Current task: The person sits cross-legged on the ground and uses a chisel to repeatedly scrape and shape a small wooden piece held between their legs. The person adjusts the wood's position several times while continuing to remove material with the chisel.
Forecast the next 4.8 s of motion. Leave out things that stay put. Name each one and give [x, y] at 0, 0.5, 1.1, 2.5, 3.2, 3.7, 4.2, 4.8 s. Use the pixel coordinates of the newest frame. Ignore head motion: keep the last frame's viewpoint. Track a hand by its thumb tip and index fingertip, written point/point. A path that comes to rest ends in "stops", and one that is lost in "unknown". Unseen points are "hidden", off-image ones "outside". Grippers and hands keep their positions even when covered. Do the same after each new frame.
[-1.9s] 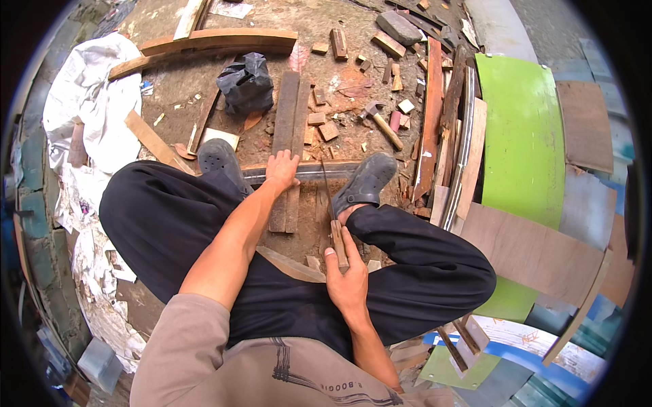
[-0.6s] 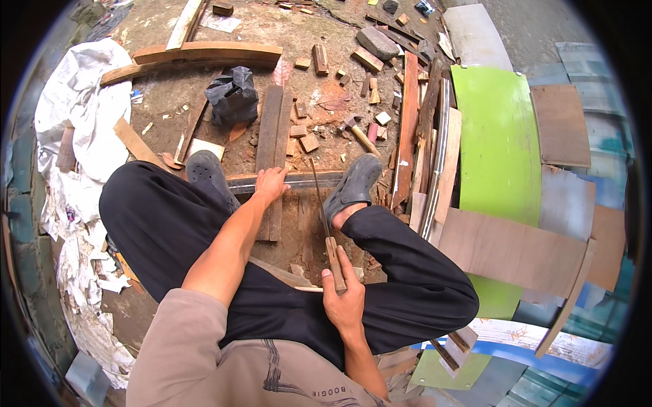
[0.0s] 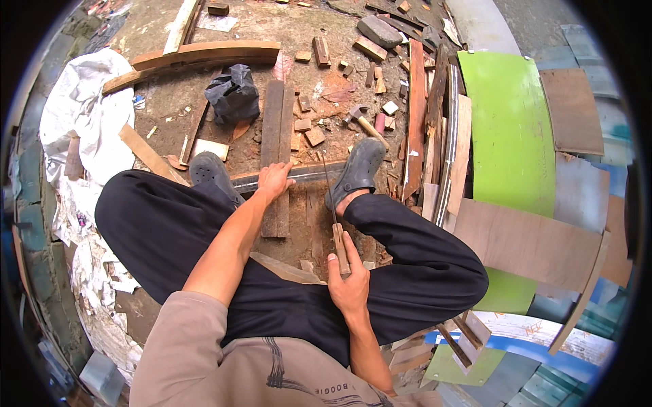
hand saw with wooden handle: [335, 218] [319, 217] [311, 222] [315, 217] [314, 210] [311, 196] stops
left hand: [293, 183]/[291, 166] [294, 183]/[292, 165] [299, 182]/[305, 165] [297, 184]/[297, 164] stops
right hand: [332, 257]/[348, 230] [316, 253]/[330, 229] [305, 258]/[321, 233] [308, 248]/[323, 222] [303, 240]/[318, 217] [298, 224]/[316, 201] [298, 225]/[315, 205] [297, 231]/[312, 208]

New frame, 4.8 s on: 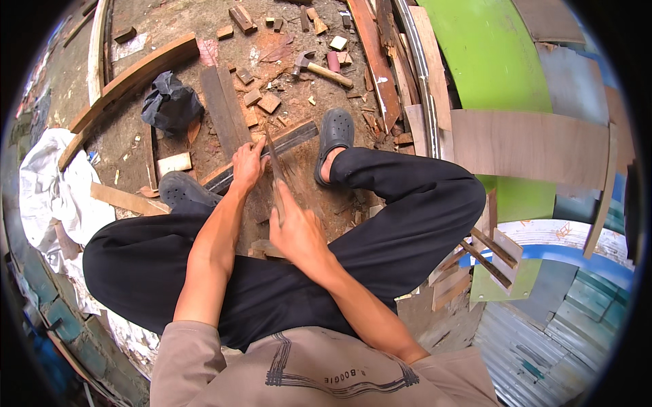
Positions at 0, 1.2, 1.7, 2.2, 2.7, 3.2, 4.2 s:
hand saw with wooden handle: [277, 173] [282, 195] [280, 189] [328, 192] [331, 187] [319, 170] [314, 168]
narrow wooden strip with one dark face: [263, 152] [262, 154] [266, 163] [262, 164] [255, 148] [255, 157] [251, 146]
left hand: [266, 158]/[263, 137] [266, 162]/[263, 141] [269, 171]/[266, 150] [267, 172]/[257, 151] [252, 158]/[249, 143] [281, 181]/[281, 157] [222, 167]/[227, 149]
right hand: [275, 213]/[283, 182] [284, 237]/[289, 201] [278, 234]/[287, 201] [328, 221]/[337, 186] [331, 211]/[338, 183] [332, 207]/[338, 182] [326, 207]/[331, 181]

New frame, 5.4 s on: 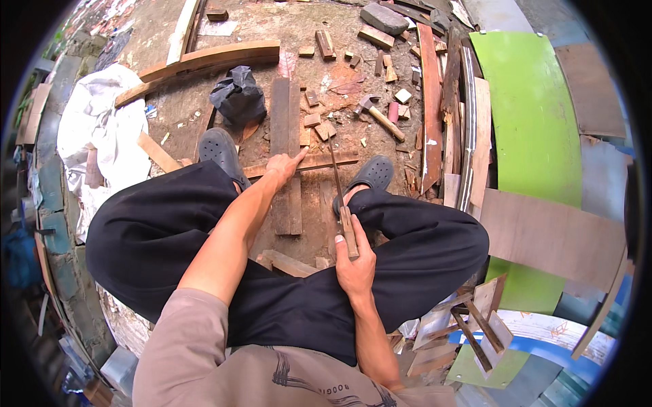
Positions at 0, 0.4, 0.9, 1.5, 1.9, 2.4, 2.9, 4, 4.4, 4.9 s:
hand saw with wooden handle: [341, 200] [335, 211] [322, 215] [319, 198] [319, 188] [321, 192] [323, 206] [323, 187] [324, 188] [331, 214]
left hand: [285, 170]/[307, 149] [297, 174]/[305, 150] [311, 158]/[301, 155] [309, 157]/[298, 154] [306, 157]/[295, 154] [304, 157]/[295, 155] [303, 157]/[295, 154] [300, 159]/[291, 153] stops
right hand: [340, 237]/[354, 216] [330, 245]/[343, 222] [315, 254]/[331, 228] [312, 238]/[325, 214] [311, 225]/[322, 202] [315, 228]/[328, 202] [317, 236]/[329, 211] [317, 226]/[329, 201] [317, 226]/[330, 201] [324, 248]/[338, 219]

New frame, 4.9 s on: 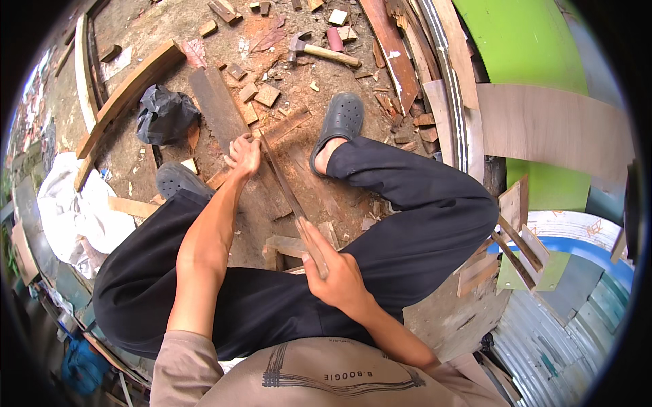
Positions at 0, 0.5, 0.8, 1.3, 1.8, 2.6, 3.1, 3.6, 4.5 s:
hand saw with wooden handle: [295, 208] [289, 200] [289, 200] [295, 210] [275, 172] [282, 186] [268, 158] [284, 189] [285, 196]
right hand: [303, 247]/[306, 210] [298, 235]/[300, 197] [298, 234]/[300, 198] [302, 248]/[305, 211] [287, 212]/[289, 180] [294, 221]/[295, 192] [278, 198]/[281, 168] [293, 228]/[295, 193] [292, 235]/[294, 199]

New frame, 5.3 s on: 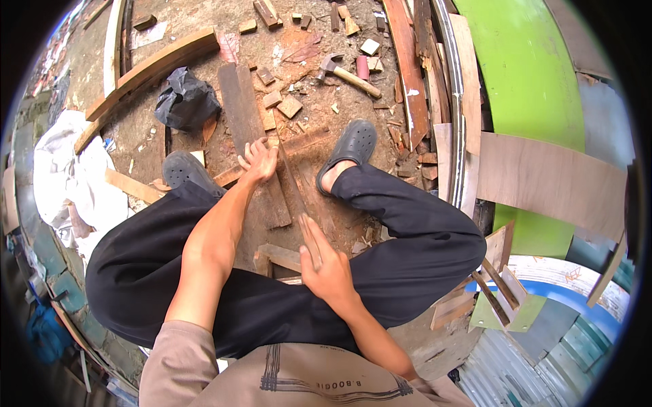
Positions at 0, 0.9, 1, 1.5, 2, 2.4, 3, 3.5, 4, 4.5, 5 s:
hand saw with wooden handle: [303, 209] [299, 216] [296, 192] [320, 245] [381, 231] [359, 207] [361, 198] [350, 219] [339, 216] [316, 227] [302, 230]
right hand: [302, 241]/[308, 208] [302, 251]/[309, 218] [300, 224]/[307, 195] [317, 285]/[333, 250] [365, 280]/[396, 239] [354, 249]/[369, 223] [360, 244]/[373, 219] [342, 273]/[371, 225] [341, 269]/[358, 234] [326, 275]/[338, 241] [305, 266]/[313, 233]

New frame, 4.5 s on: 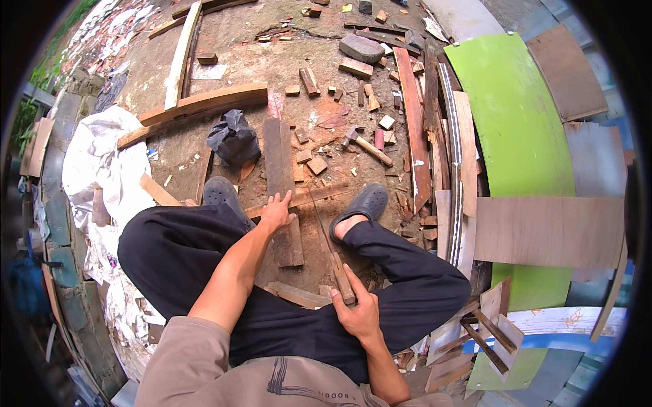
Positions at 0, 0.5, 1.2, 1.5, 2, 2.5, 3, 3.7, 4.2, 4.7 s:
hand saw with wooden handle: [331, 250] [319, 254] [316, 236] [316, 222] [314, 219] [314, 217] [312, 219] [314, 224] [311, 219] [313, 217]
right hand: [334, 292]/[347, 265] [317, 284]/[327, 258] [314, 271]/[322, 239] [313, 250]/[320, 223] [314, 250]/[321, 222] [314, 246]/[320, 221] [314, 249]/[323, 223] [312, 257]/[319, 229] [310, 248]/[317, 218] [310, 239]/[318, 213]

